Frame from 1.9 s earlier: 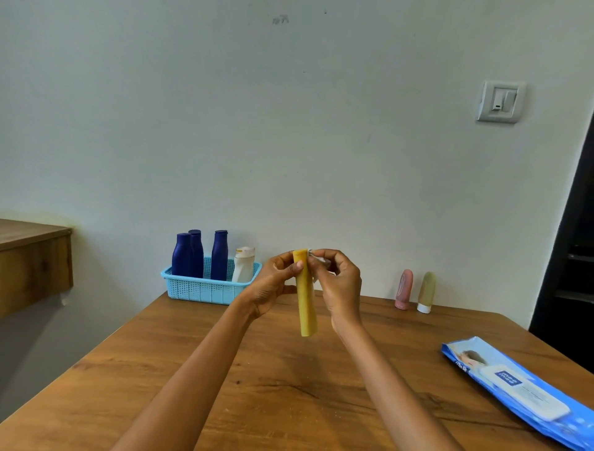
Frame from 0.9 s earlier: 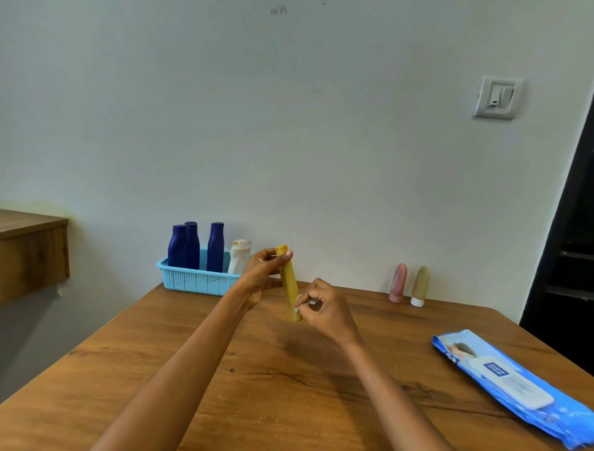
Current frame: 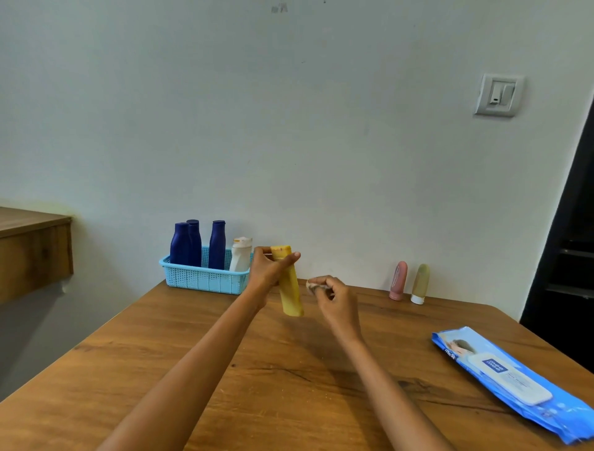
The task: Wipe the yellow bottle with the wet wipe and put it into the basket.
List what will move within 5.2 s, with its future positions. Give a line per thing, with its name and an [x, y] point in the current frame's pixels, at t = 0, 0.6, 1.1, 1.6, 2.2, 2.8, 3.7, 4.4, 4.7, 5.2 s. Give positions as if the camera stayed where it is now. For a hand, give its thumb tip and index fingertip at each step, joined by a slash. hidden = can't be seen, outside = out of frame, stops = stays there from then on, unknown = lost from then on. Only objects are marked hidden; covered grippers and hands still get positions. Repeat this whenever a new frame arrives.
yellow bottle: [289, 281] [304, 292] [315, 298] [312, 298] [310, 300] [312, 299] [303, 293] [297, 288] [305, 295] [305, 299]
white wet wipe: [314, 285] [327, 281] [325, 269] [323, 277] [318, 277] [313, 283] [309, 291] [311, 294] [319, 315] [318, 306]
left hand: [297, 252]/[274, 248] [319, 260]/[300, 257] [318, 266]/[312, 258] [313, 268]/[313, 260] [310, 269]/[316, 263] [311, 266]/[309, 262] [301, 259]/[295, 259] [294, 258]/[284, 264] [304, 262]/[300, 261] [295, 269]/[296, 266]
right hand: [311, 286]/[307, 283] [319, 282]/[325, 270] [328, 266]/[325, 260] [323, 272]/[326, 260] [322, 264]/[320, 261] [321, 273]/[315, 271] [305, 288]/[309, 278] [305, 291]/[308, 289] [315, 301]/[316, 309] [318, 297]/[316, 304]

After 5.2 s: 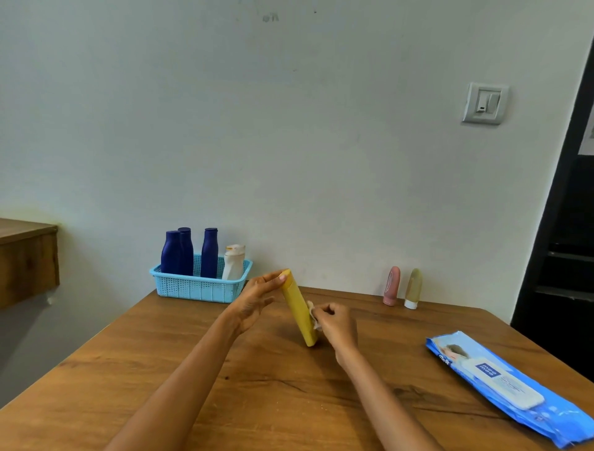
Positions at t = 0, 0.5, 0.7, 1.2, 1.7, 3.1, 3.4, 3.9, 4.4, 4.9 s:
yellow bottle: [299, 308] [304, 311] [295, 301] [292, 296] [291, 276] [304, 279] [301, 288] [295, 276] [309, 282] [317, 304]
white wet wipe: [313, 314] [301, 282] [308, 318] [307, 309] [298, 292] [313, 322] [319, 283] [311, 301] [317, 314] [328, 268]
left hand: [289, 277]/[289, 273] [296, 280]/[299, 272] [289, 272]/[287, 266] [285, 262]/[280, 264] [283, 249]/[280, 250] [303, 257]/[294, 239] [308, 262]/[291, 247] [286, 242]/[271, 242] [316, 257]/[301, 238] [324, 273]/[321, 260]
right hand: [313, 304]/[311, 311] [304, 281]/[302, 285] [309, 310]/[308, 315] [307, 299]/[304, 301] [300, 286]/[295, 284] [318, 305]/[317, 311] [321, 274]/[318, 268] [317, 291]/[309, 293] [319, 308]/[320, 306] [330, 263]/[323, 259]

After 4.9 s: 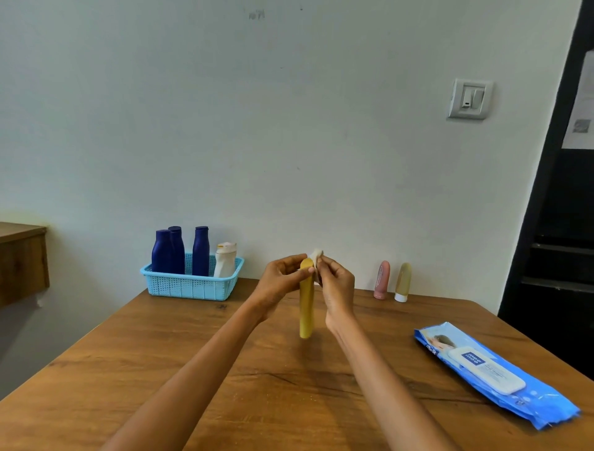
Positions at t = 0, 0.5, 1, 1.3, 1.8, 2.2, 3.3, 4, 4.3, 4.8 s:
yellow bottle: [306, 299] [302, 303] [298, 304] [294, 302] [300, 300] [285, 278] [290, 274] [287, 278] [301, 288] [294, 276]
white wet wipe: [317, 263] [307, 265] [309, 272] [313, 274] [314, 272] [303, 289] [316, 294] [306, 290] [308, 281] [296, 286]
left hand: [313, 268]/[311, 256] [312, 276]/[313, 263] [301, 272]/[307, 267] [292, 269]/[296, 263] [300, 269]/[295, 263] [273, 249]/[270, 247] [276, 249]/[269, 246] [279, 252]/[267, 248] [293, 260]/[287, 258] [281, 254]/[278, 255]
right hand: [319, 259]/[312, 254] [310, 269]/[303, 268] [309, 262]/[301, 273] [312, 270]/[303, 280] [315, 270]/[303, 279] [304, 289]/[297, 298] [310, 294]/[307, 291] [313, 283]/[309, 279] [312, 280]/[312, 276] [296, 289]/[297, 280]

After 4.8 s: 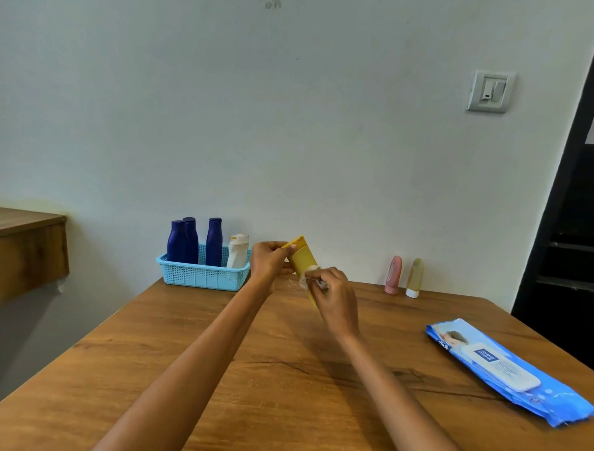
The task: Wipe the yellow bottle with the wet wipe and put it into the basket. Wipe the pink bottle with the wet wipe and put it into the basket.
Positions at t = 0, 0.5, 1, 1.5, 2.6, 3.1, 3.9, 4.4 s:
yellow bottle: [306, 269] [291, 264] [216, 229] [191, 230] [195, 250] stops
white wet wipe: [309, 278] [309, 277] [227, 243] [219, 244] [296, 235] [400, 234] [402, 251] [346, 224]
pink bottle: [394, 275] [394, 275] [394, 275] [394, 275] [394, 275] [394, 275] [372, 265] [323, 216]
left hand: [294, 246]/[291, 248] [276, 235]/[270, 235] [209, 204]/[201, 203] [185, 208]/[180, 201] [277, 235]/[272, 227] [392, 283]/[371, 271] [378, 274]/[364, 270] [321, 225]/[329, 233]
right hand: [309, 281]/[310, 272] [314, 275]/[311, 267] [228, 238]/[226, 234] [222, 245]/[214, 237] [299, 231]/[295, 224] [401, 234]/[398, 225] [401, 246]/[401, 243] [350, 214]/[339, 215]

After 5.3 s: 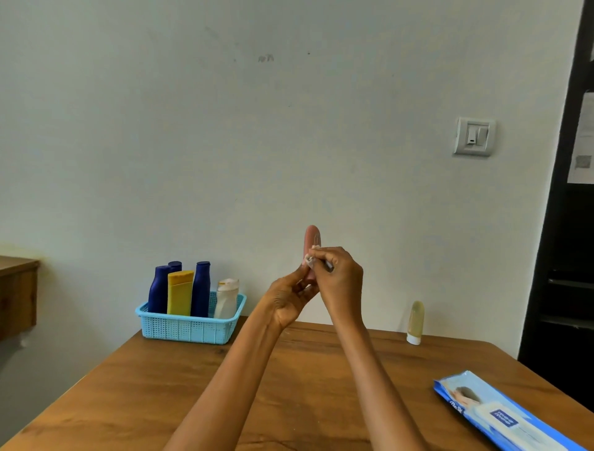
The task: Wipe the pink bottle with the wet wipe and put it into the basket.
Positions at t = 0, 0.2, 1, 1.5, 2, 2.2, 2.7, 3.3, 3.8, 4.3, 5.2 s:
white wet wipe: [313, 259] [317, 264] [328, 252] [340, 259] [331, 264] [339, 268] [335, 256] [339, 272] [316, 284] [322, 265] [314, 284]
pink bottle: [312, 253] [312, 258] [316, 261] [326, 275] [318, 275] [325, 280] [321, 280] [323, 280] [311, 271] [311, 272] [303, 260]
left hand: [310, 266]/[316, 270] [310, 268]/[317, 274] [315, 272]/[321, 278] [324, 283]/[328, 290] [319, 282]/[320, 289] [324, 287]/[328, 293] [322, 288]/[323, 295] [323, 286]/[325, 293] [308, 277]/[316, 285] [308, 276]/[316, 282] [311, 273]/[290, 264]
right hand: [311, 256]/[312, 250] [317, 259]/[317, 255] [327, 253]/[325, 238] [339, 258]/[344, 242] [336, 260]/[332, 257] [338, 263]/[339, 247] [336, 259]/[334, 245] [345, 264]/[336, 267] [325, 273]/[317, 280] [323, 268]/[323, 264] [308, 269]/[308, 264]

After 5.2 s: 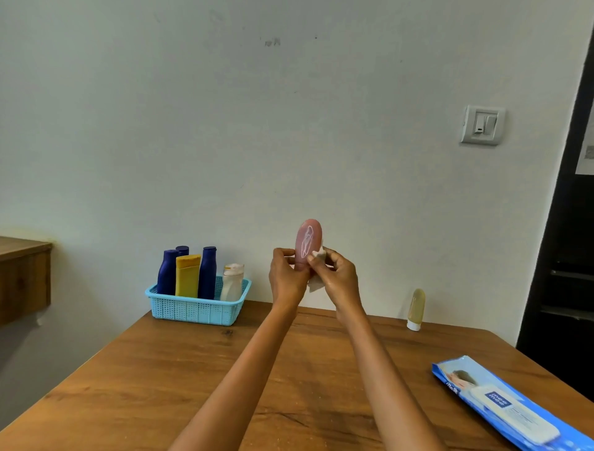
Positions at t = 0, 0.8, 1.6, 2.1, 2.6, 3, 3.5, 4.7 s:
white wet wipe: [317, 269] [336, 259] [322, 236] [338, 237] [323, 276] [318, 247] [335, 251] [323, 269]
pink bottle: [307, 245] [325, 241] [311, 238] [326, 262] [313, 262] [324, 268] [324, 267] [307, 267]
left hand: [314, 259]/[294, 249] [329, 261]/[319, 247] [317, 261]/[310, 248] [317, 282]/[321, 273] [312, 279]/[315, 276] [323, 286]/[328, 279] [320, 284]/[323, 279] [308, 279]/[307, 277]
right hand: [312, 254]/[312, 249] [336, 248]/[330, 243] [316, 246]/[322, 224] [348, 246]/[347, 226] [338, 263]/[328, 271] [326, 260]/[320, 240] [345, 255]/[339, 242] [333, 268]/[325, 259]

